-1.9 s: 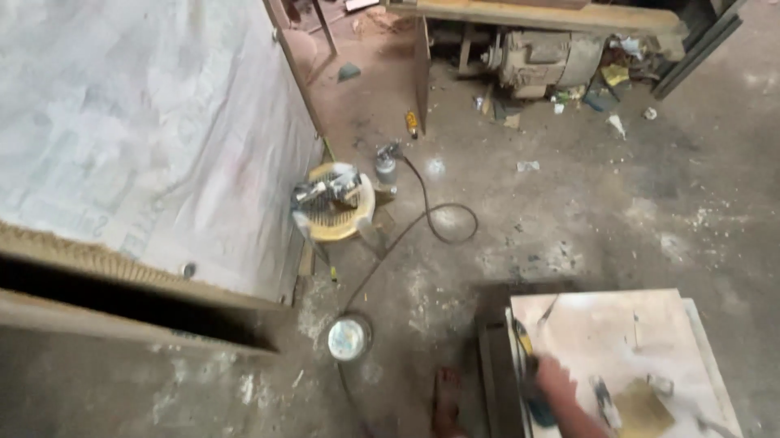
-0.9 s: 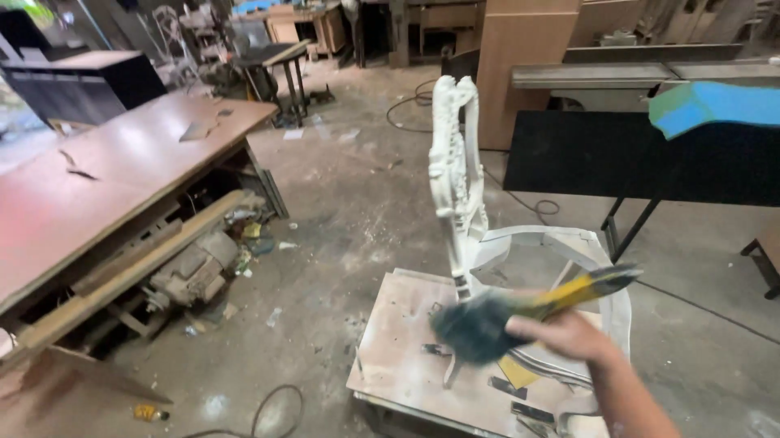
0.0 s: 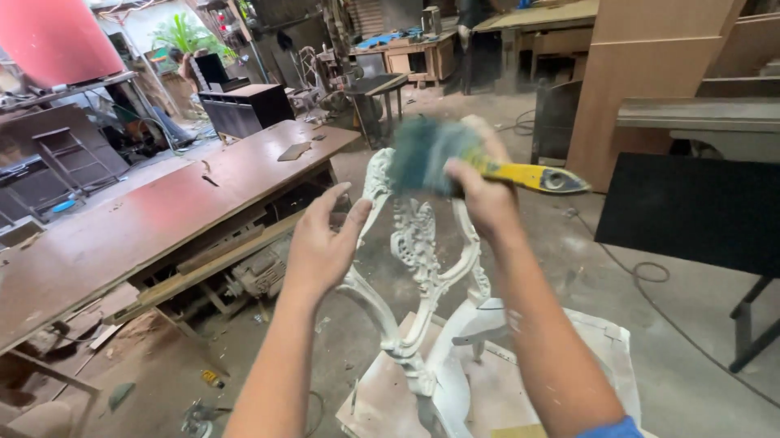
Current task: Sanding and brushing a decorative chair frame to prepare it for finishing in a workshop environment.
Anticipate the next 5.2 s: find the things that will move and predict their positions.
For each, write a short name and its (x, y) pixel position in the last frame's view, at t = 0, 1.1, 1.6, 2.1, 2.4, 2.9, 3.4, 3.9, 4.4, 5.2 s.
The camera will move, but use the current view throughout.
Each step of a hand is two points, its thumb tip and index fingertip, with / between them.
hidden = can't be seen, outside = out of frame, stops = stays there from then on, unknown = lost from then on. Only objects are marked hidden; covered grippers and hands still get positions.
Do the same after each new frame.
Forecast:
wide paintbrush with yellow handle: (475, 167) (386, 354) (357, 369) (351, 348) (342, 249) (486, 114) (496, 175) (474, 212) (486, 246) (528, 306)
white carved chair frame: (445, 316) (441, 334) (418, 350) (361, 382) (332, 381) (403, 338) (441, 310) (450, 309) (431, 312) (438, 306)
left hand: (370, 199)/(350, 184) (382, 196)/(376, 187) (382, 202)/(360, 185) (309, 178)/(363, 186) (230, 189)/(328, 192) (370, 209)/(345, 174) (375, 212)/(359, 196) (375, 224)/(361, 208) (373, 221)/(361, 208) (372, 215)/(359, 208)
right hand: (430, 180)/(450, 143) (367, 356)/(370, 317) (349, 373)/(344, 343) (341, 348)/(334, 321) (322, 263)/(325, 249) (461, 129)/(480, 118) (485, 182)/(503, 164) (468, 224)/(470, 206) (480, 256)/(486, 242) (516, 302)/(522, 305)

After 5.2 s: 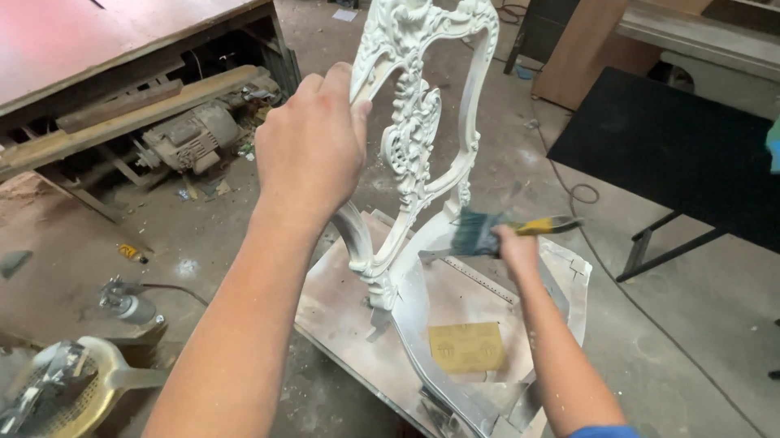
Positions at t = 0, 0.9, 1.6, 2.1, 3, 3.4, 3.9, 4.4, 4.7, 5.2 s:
wide paintbrush with yellow handle: (506, 231) (431, 340) (454, 303) (484, 234) (512, 101) (519, 82) (530, 131) (653, 393) outside outside
white carved chair frame: (429, 237) (423, 246) (420, 248) (425, 246) (436, 246) (436, 246) (436, 246) (436, 246) (436, 246) (472, 260)
left hand: (364, 104)/(343, 88) (365, 102)/(337, 97) (362, 103)/(342, 97) (361, 100)/(342, 86) (346, 237)/(338, 220) (372, 271)/(359, 239) (379, 319)/(367, 285) (380, 415)/(384, 389) (451, 407)/(459, 379) (563, 376)/(545, 347)
right hand: (495, 226)/(499, 229) (426, 339)/(421, 337) (439, 311)/(436, 299) (468, 240)/(471, 235) (484, 112)/(500, 71) (487, 86)/(490, 60) (498, 138)/(508, 128) (614, 391)/(618, 376) outside outside/(578, 426)

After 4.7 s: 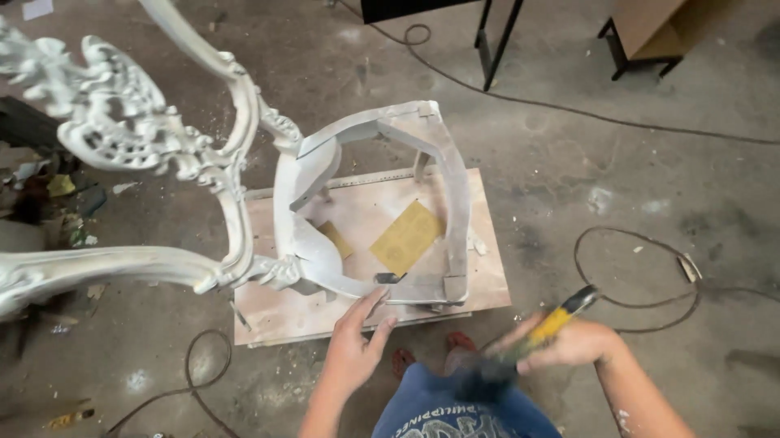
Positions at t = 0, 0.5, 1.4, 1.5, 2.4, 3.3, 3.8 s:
wide paintbrush with yellow handle: (518, 349) (516, 247) (510, 79) (460, 86) (416, 123) (419, 277) (436, 281)
white carved chair frame: (295, 201) (324, 184) (324, 184) (309, 178) (265, 202) (256, 219) (269, 216)
left hand: (393, 318)/(388, 289) (460, 217)/(438, 204) (450, 225)/(424, 235) (427, 217)/(404, 233) (330, 208)/(312, 228) (335, 208)/(309, 229) (356, 205)/(321, 218)
right hand: (520, 365)/(497, 344) (520, 244)/(504, 237) (501, 87)/(490, 56) (462, 97)/(448, 72) (404, 116)/(406, 97) (415, 273)/(401, 245) (436, 289)/(424, 258)

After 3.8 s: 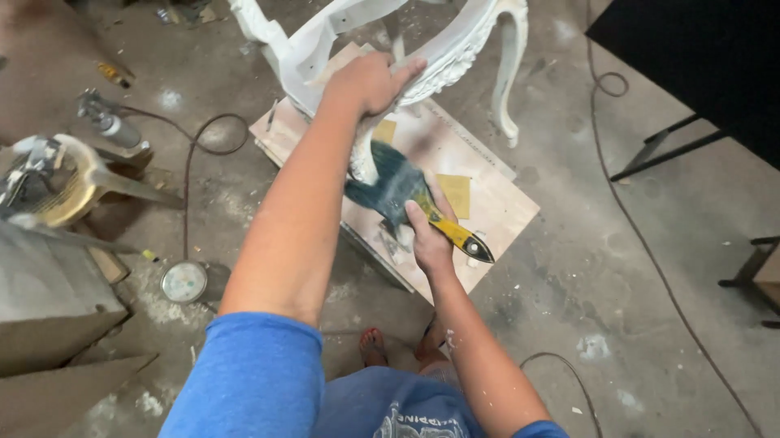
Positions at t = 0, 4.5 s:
wide paintbrush with yellow handle: (417, 202) (505, 177)
white carved chair frame: (360, 24) (368, 63)
left hand: (426, 58)/(392, 59) (370, 25)/(345, 48)
right hand: (411, 204)/(427, 179) (484, 136)/(490, 121)

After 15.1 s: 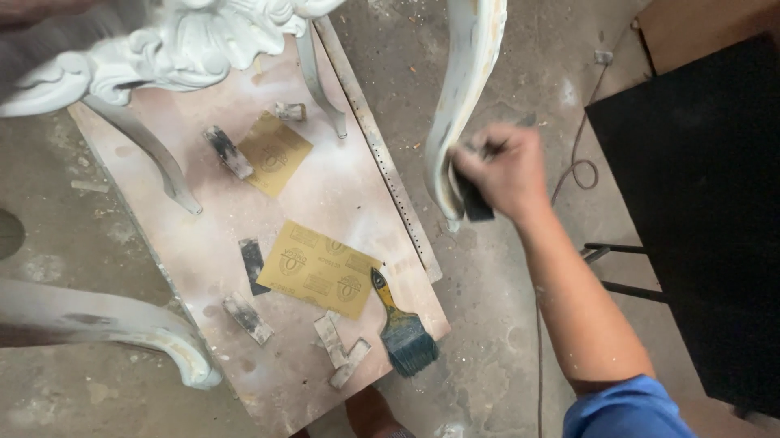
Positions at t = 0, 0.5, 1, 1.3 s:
white carved chair frame: hidden hidden (216, 65) (222, 103)
black sandpaper strip: (473, 195) (486, 215) (433, 352) (344, 328)
right hand: (453, 151)/(467, 152) (447, 186)/(460, 188) (405, 330)/(405, 329) (399, 341)/(408, 301)

